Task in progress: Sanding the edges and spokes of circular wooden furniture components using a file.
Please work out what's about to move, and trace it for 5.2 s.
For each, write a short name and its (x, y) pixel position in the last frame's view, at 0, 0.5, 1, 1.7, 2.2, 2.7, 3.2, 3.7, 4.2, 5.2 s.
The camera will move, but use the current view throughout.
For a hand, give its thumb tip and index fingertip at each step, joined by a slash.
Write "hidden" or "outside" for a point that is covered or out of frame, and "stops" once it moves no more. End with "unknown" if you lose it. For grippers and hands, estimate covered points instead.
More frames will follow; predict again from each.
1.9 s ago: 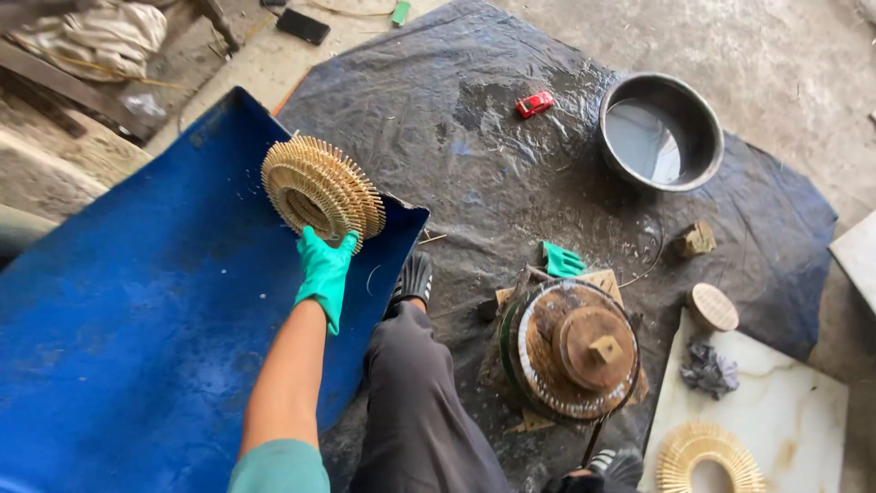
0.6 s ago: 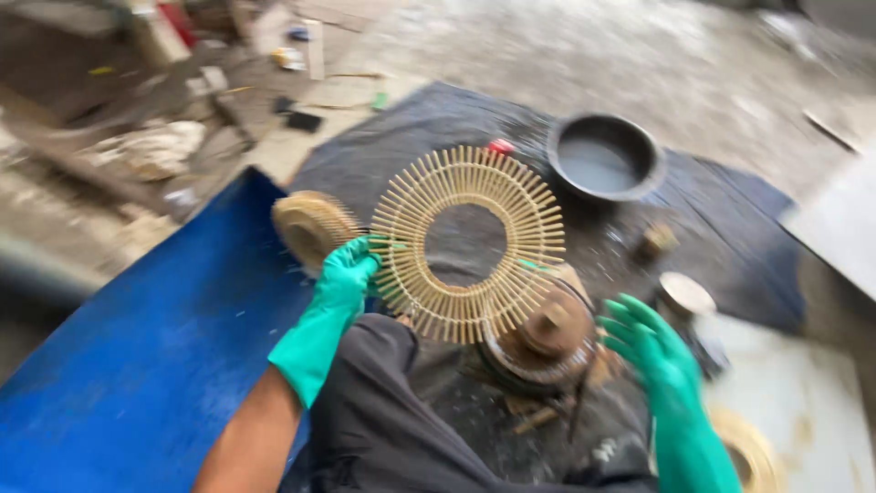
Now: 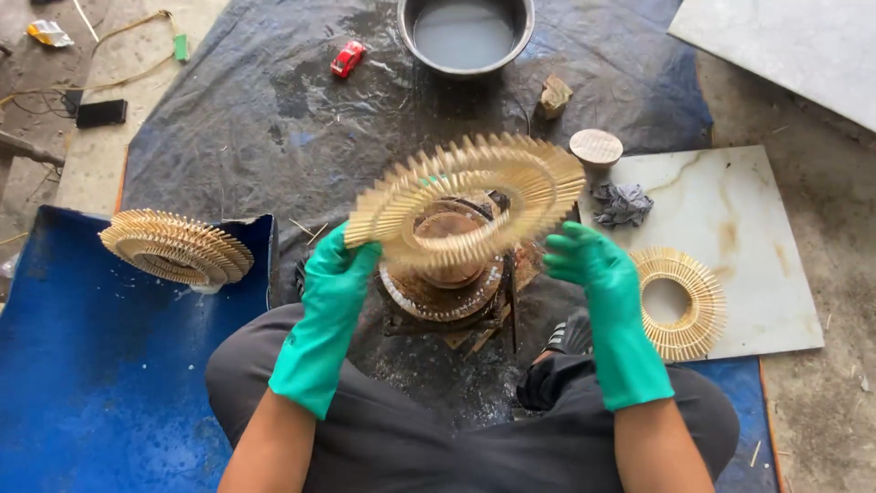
spoked bamboo ring: (465, 203) (456, 249) (449, 255) (446, 251) (446, 256) (443, 257) (442, 259) (451, 269) stops
round wooden turntable form with square peg: (445, 253) (445, 253) (445, 253) (445, 253) (445, 253) (445, 253) (445, 253) (464, 258) (467, 249) (441, 184)
left hand: (377, 250)/(373, 228) (389, 288)/(372, 248) (390, 264)/(384, 250) (464, 287)/(456, 233) (463, 289)/(458, 239) (462, 290)/(462, 241) (458, 293)/(478, 243) (458, 294)/(460, 249) (467, 292)/(464, 247) (425, 257)/(411, 234)
right hand: (582, 243)/(566, 229) (520, 257)/(520, 257) (503, 256)/(506, 256) (502, 255)/(505, 255) (501, 260)/(506, 263) (491, 246)/(518, 245) (487, 249)/(497, 254) (509, 257)/(533, 266) (499, 257)/(521, 253) (473, 252)/(496, 265)

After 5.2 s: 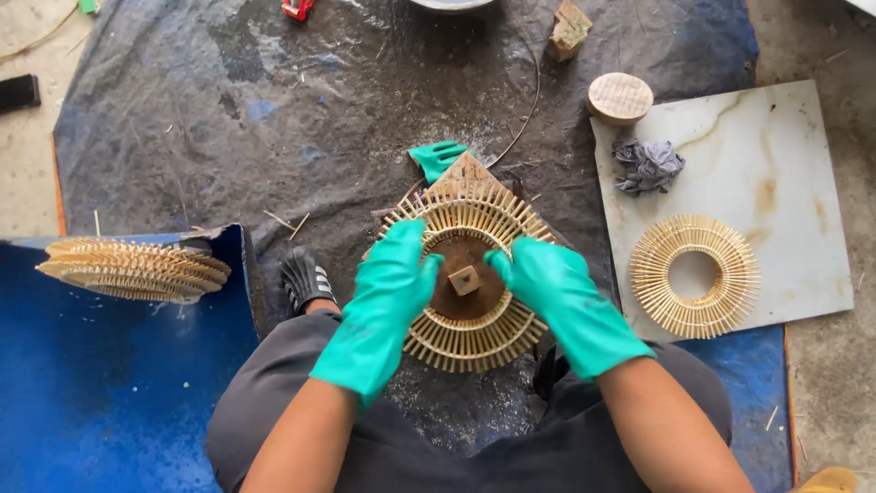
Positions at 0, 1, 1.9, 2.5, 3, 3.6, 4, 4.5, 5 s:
spoked bamboo ring: (463, 278) (459, 245) (447, 233) (450, 241) (444, 244) (445, 235) (444, 244) (443, 241) (440, 250)
long flat metal file: (534, 325) (534, 325) (534, 325) (537, 230) (786, 309) (564, 377) (547, 375) (553, 396) (553, 387)
round wooden turntable form with square peg: (464, 279) (464, 279) (461, 232) (485, 256) (480, 282) (480, 281) (478, 291) (477, 290) (480, 304)
left hand: (436, 261)/(418, 231) (404, 240)/(400, 215) (457, 270)/(429, 207) (462, 282)/(426, 216) (457, 277)/(436, 212) (457, 276)/(441, 209) (458, 279)/(439, 212) (459, 278)/(437, 210) (458, 291)/(445, 219)
right hand: (495, 252)/(523, 263) (518, 176)/(538, 191) (546, 221)/(555, 245) (545, 251)/(535, 254) (714, 298)/(733, 253) (569, 341)/(560, 300) (543, 333)/(532, 303) (563, 352)/(552, 320) (557, 346)/(547, 317)

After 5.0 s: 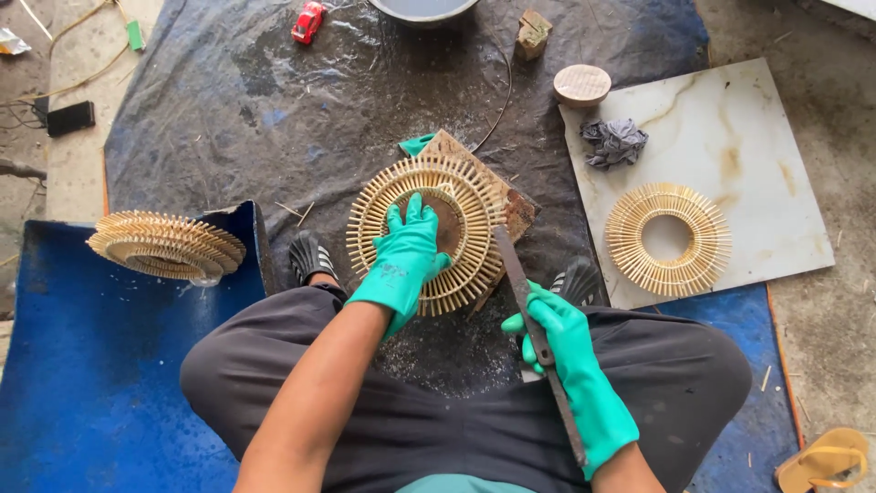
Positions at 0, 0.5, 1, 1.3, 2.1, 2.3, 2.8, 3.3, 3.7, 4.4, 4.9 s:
spoked bamboo ring: (427, 233) (428, 228) (425, 227) (424, 234) (419, 227) (416, 226) (414, 227) (422, 223) (426, 218) stops
long flat metal file: (539, 342) (517, 325) (531, 341) (535, 335) (508, 301) (522, 320) (534, 336) (522, 309) (517, 321) (533, 326) (536, 328)
left hand: (446, 267)/(429, 207) (443, 263)/(434, 208) (440, 260)/(434, 207) (428, 263)/(436, 211) (430, 263)/(413, 203) (427, 259)/(413, 199) (407, 249)/(420, 201) (436, 253)/(418, 190) (437, 250)/(425, 188) (425, 251)/(428, 193) (441, 246)/(438, 194)
right hand: (536, 301)/(527, 281) (518, 287)/(511, 267) (532, 302)/(522, 283) (531, 293)/(518, 275) (503, 272)/(494, 255) (516, 286)/(506, 268) (527, 298)/(516, 281) (513, 272)/(505, 256) (510, 280)/(497, 269) (532, 288)/(521, 276) (533, 289)/(522, 275)

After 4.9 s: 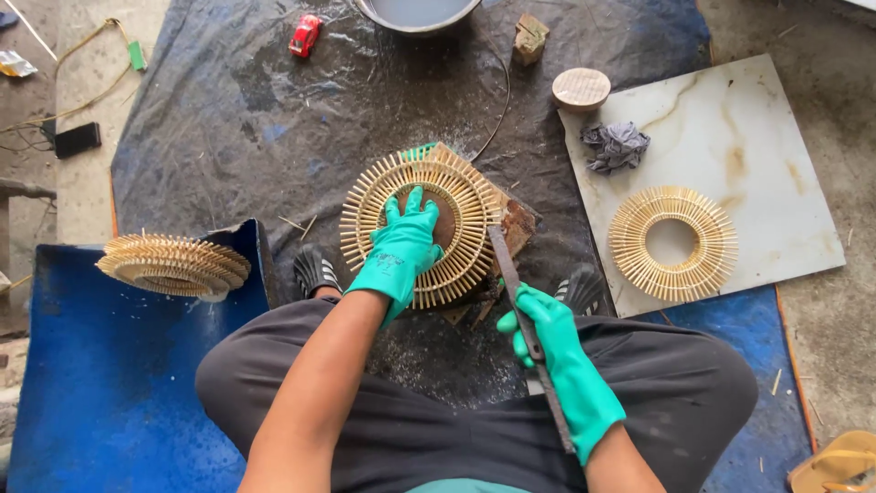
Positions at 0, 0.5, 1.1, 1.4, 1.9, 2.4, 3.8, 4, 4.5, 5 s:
spoked bamboo ring: (420, 227) (429, 228) (425, 224) (427, 227) (425, 231) (428, 226) (435, 232) (433, 230) (439, 234) (439, 243)
long flat metal file: (531, 338) (515, 323) (522, 333) (513, 339) (536, 342) (532, 348) (538, 350) (533, 365) (539, 362) (568, 343)
round wooden turntable form with square peg: (431, 223) (437, 226) (435, 224) (435, 226) (434, 228) (437, 224) (445, 230) (444, 228) (447, 231) (443, 240)
left hand: (438, 257)/(434, 206) (440, 261)/(445, 211) (434, 262)/(448, 215) (438, 261)/(447, 214) (436, 261)/(446, 215) (439, 259)/(448, 214) (454, 262)/(441, 206) (461, 254)/(435, 205) (452, 270)/(447, 213) (435, 274)/(454, 233)
right hand: (530, 298)/(520, 284) (508, 288)/(500, 276) (521, 293)/(511, 278) (505, 300)/(494, 292) (533, 301)/(521, 290) (529, 310)/(516, 302) (537, 308)/(523, 290) (537, 324)/(521, 310) (539, 322)/(524, 307) (571, 292)/(559, 274)

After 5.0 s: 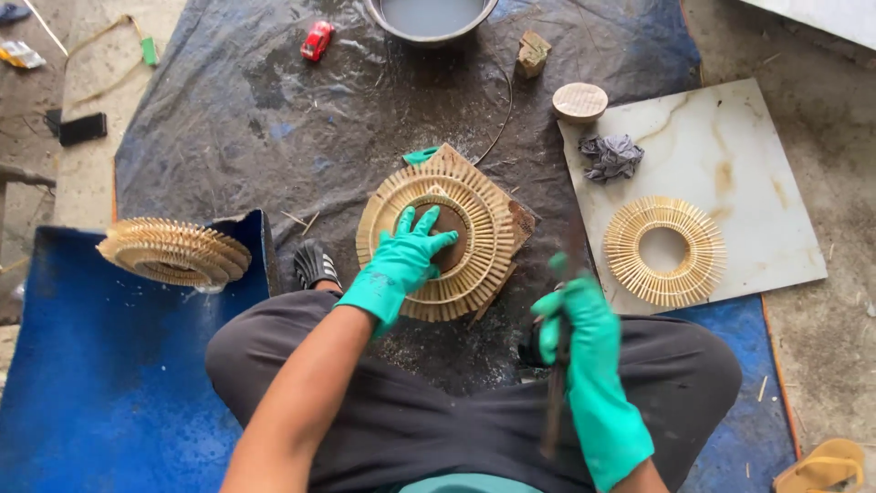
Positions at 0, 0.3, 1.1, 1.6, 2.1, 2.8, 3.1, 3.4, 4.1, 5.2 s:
spoked bamboo ring: (435, 240) (422, 223) (412, 211) (409, 211) (413, 204) (419, 203) (420, 204) (422, 207) (425, 205) (433, 212)
long flat metal file: (561, 336) (616, 253) (573, 254) (567, 251) (563, 256) (544, 293) (529, 310) (531, 313) (519, 313) (520, 331)
round wooden turntable form with square peg: (439, 237) (426, 220) (417, 210) (417, 210) (419, 205) (424, 203) (427, 204) (428, 207) (430, 206) (438, 212)
left hand: (431, 270)/(450, 231) (433, 251)/(406, 198) (424, 247)/(406, 185) (423, 247)/(415, 185) (420, 243)/(415, 181) (431, 238)/(419, 180) (431, 240)/(423, 182) (432, 237)/(422, 180) (431, 239)/(429, 183) (442, 242)/(425, 187)
right hand: (566, 287)/(554, 270) (536, 228)/(521, 221) (498, 237)/(485, 224) (491, 242)/(478, 227) (492, 241)/(480, 224) (542, 245)/(552, 218) (518, 267)/(514, 258) (521, 272)/(516, 265) (519, 272)/(519, 261) (522, 291)/(514, 281)

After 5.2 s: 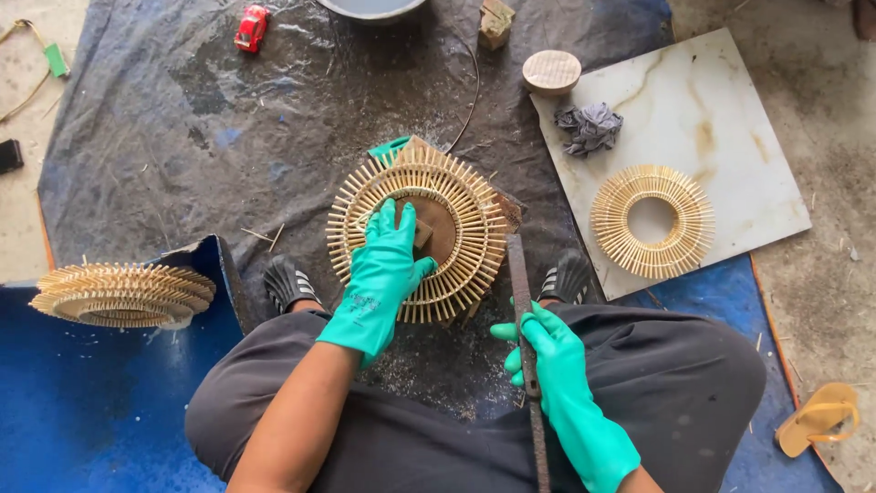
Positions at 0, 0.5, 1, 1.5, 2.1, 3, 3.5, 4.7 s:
spoked bamboo ring: (418, 234) (417, 227) (418, 238) (403, 235) (400, 232) (401, 215) (407, 215) (439, 249)
long flat metal file: (530, 363) (530, 369) (646, 318) (602, 275) (603, 277) (608, 269) (606, 278) (500, 181)
round wooden turntable form with square peg: (423, 233) (423, 226) (426, 237) (408, 232) (408, 230) (409, 213) (416, 215) (437, 252)
left hand: (432, 267)/(405, 205) (433, 267)/(409, 204) (413, 265)/(420, 209) (414, 275)/(391, 208) (420, 268)/(399, 202) (422, 256)/(394, 187) (418, 257)/(407, 189) (389, 233)/(386, 220)
right hand: (528, 319)/(517, 304) (528, 324)/(518, 310) (620, 313)/(599, 291) (515, 263)/(501, 253) (510, 255)/(497, 246) (509, 249)/(497, 241) (517, 251)/(507, 238) (518, 182)/(525, 205)

